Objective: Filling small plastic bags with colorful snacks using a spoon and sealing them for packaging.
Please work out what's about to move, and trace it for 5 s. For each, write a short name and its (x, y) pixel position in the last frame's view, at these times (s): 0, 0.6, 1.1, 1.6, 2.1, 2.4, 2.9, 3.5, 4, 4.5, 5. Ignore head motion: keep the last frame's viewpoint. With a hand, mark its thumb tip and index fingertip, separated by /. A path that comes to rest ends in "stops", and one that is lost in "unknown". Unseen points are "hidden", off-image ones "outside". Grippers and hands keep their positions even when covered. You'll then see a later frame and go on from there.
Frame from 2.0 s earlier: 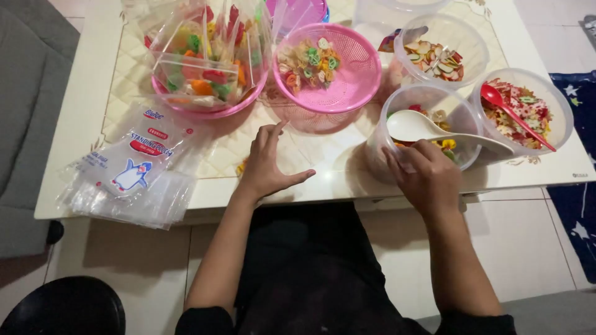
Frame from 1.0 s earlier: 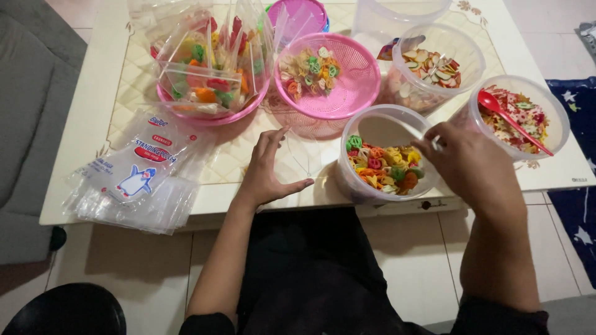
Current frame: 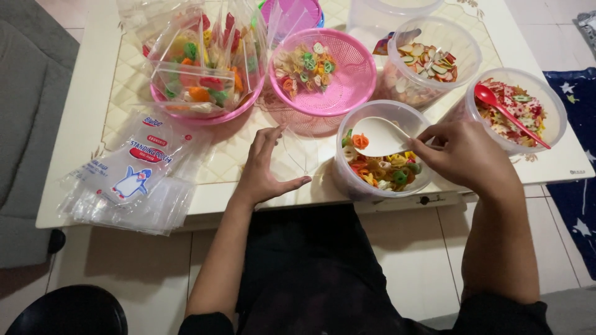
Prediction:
white plastic spoon: (391, 140) (351, 131) (396, 141) (383, 150) (367, 129) (365, 114) (381, 151) (369, 126) (389, 143) (379, 148) (374, 125)
right hand: (411, 146)/(423, 143) (372, 139)/(385, 134) (412, 148)/(422, 142) (402, 153)/(417, 152) (394, 136)/(401, 129) (396, 129)/(402, 117) (403, 154)/(416, 155) (391, 132)/(401, 126) (407, 144)/(421, 143) (398, 151)/(415, 154) (400, 131)/(407, 129)

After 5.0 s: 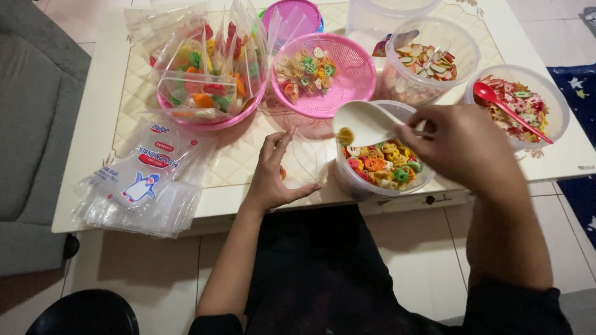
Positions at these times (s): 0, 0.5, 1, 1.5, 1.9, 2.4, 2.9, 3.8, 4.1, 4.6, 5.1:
white plastic spoon: (376, 125) (398, 129) (380, 154) (393, 145) (353, 131) (388, 152) (379, 142) (370, 127) (384, 111) (378, 146) (390, 134)
right hand: (402, 129)/(410, 127) (417, 137)/(436, 135) (398, 157)/(415, 158) (410, 155)/(426, 156) (404, 132)/(413, 132) (405, 155)/(421, 156) (395, 147)/(413, 148) (394, 135)/(403, 131) (409, 120)/(419, 119) (396, 153)/(406, 157) (411, 143)/(426, 144)

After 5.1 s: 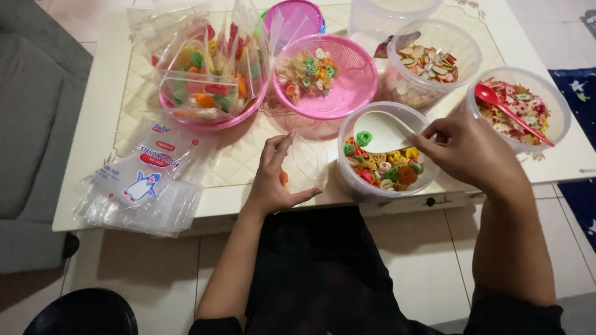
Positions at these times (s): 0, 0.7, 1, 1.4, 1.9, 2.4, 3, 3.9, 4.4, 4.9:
white plastic spoon: (392, 134) (401, 131) (383, 148) (385, 140) (384, 128) (398, 142) (387, 151) (354, 143) (376, 147) (383, 149)
right hand: (413, 143)/(428, 144) (420, 137)/(435, 137) (400, 153)/(417, 158) (404, 147)/(420, 152) (408, 136)/(419, 134) (415, 147)/(431, 148) (403, 155)/(420, 157) (374, 147)/(389, 148) (394, 151)/(404, 152) (399, 153)/(421, 161)

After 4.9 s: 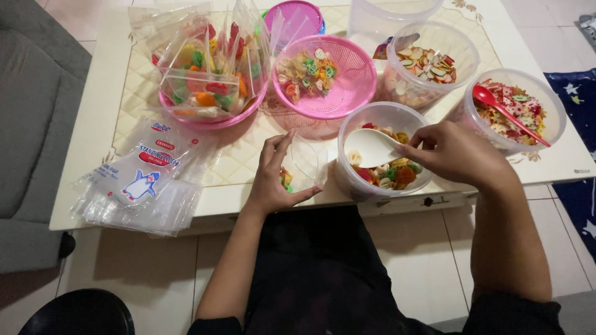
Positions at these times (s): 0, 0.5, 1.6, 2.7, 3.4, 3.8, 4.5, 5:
white plastic spoon: (382, 148) (389, 145) (391, 141) (420, 132) stops
clear tub of colorful ring snacks: (383, 155) (383, 155) (383, 155) (416, 136) stops
small clear plastic bag: (302, 166) (301, 165) (272, 173) (266, 186) (288, 159) (287, 161) (286, 162) (283, 164)
left hand: (321, 188)/(295, 132) (320, 189)/(293, 131) (252, 166)/(279, 126) (210, 158)/(276, 128) (286, 175)/(284, 151) (286, 168)/(281, 160) (285, 171)/(281, 171) (284, 166)/(276, 170)
right hand: (398, 151)/(419, 160) (406, 151)/(426, 157) (415, 149)/(417, 142) (375, 167)/(385, 155) (291, 174)/(291, 165) (289, 181)/(292, 170) (287, 181)/(292, 176) (285, 177)/(291, 180)

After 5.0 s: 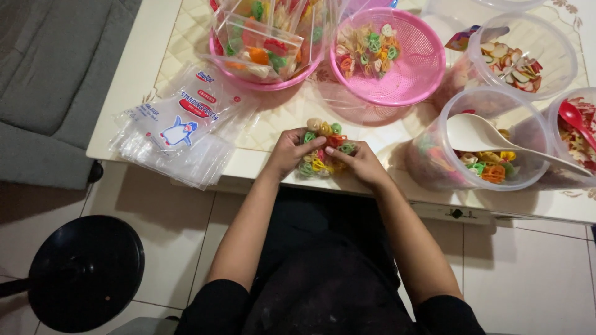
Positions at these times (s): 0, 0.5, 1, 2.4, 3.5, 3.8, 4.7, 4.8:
left hand: (327, 142)/(317, 145) (324, 144)/(323, 137) (321, 134)/(321, 139) (324, 141)/(326, 137) (325, 152)/(328, 124) (323, 168)/(325, 151) (323, 159)/(317, 153) (323, 159)/(317, 154)
right hand: (325, 154)/(330, 158) (329, 130)/(341, 153) (329, 136)/(329, 144) (338, 125)/(337, 129) (341, 134)/(346, 132) (338, 140)/(343, 126) (329, 155)/(332, 142) (329, 155)/(331, 142)

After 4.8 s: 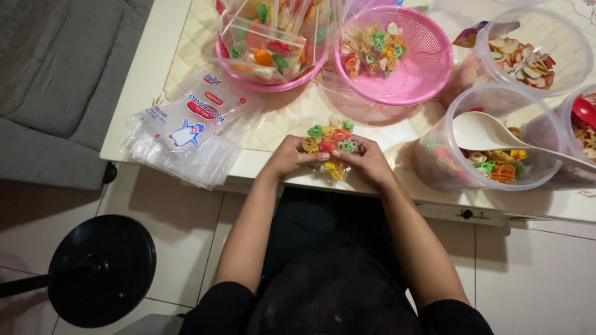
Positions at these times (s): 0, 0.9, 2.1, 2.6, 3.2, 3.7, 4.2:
small clear plastic bag: (332, 139) (333, 135) (325, 146) (323, 157) (318, 170) stops
left hand: (328, 160)/(322, 155) (321, 147)/(315, 141) (319, 140)/(316, 141) (327, 136)/(325, 132) (324, 122)/(322, 130) (325, 133)/(325, 130) (325, 133)/(325, 130)
right hand: (334, 156)/(336, 143) (333, 148)/(339, 143) (341, 136)/(341, 135) (339, 131)/(341, 128) (336, 129)/(335, 132) (337, 133)/(338, 132) (335, 135)/(337, 134)

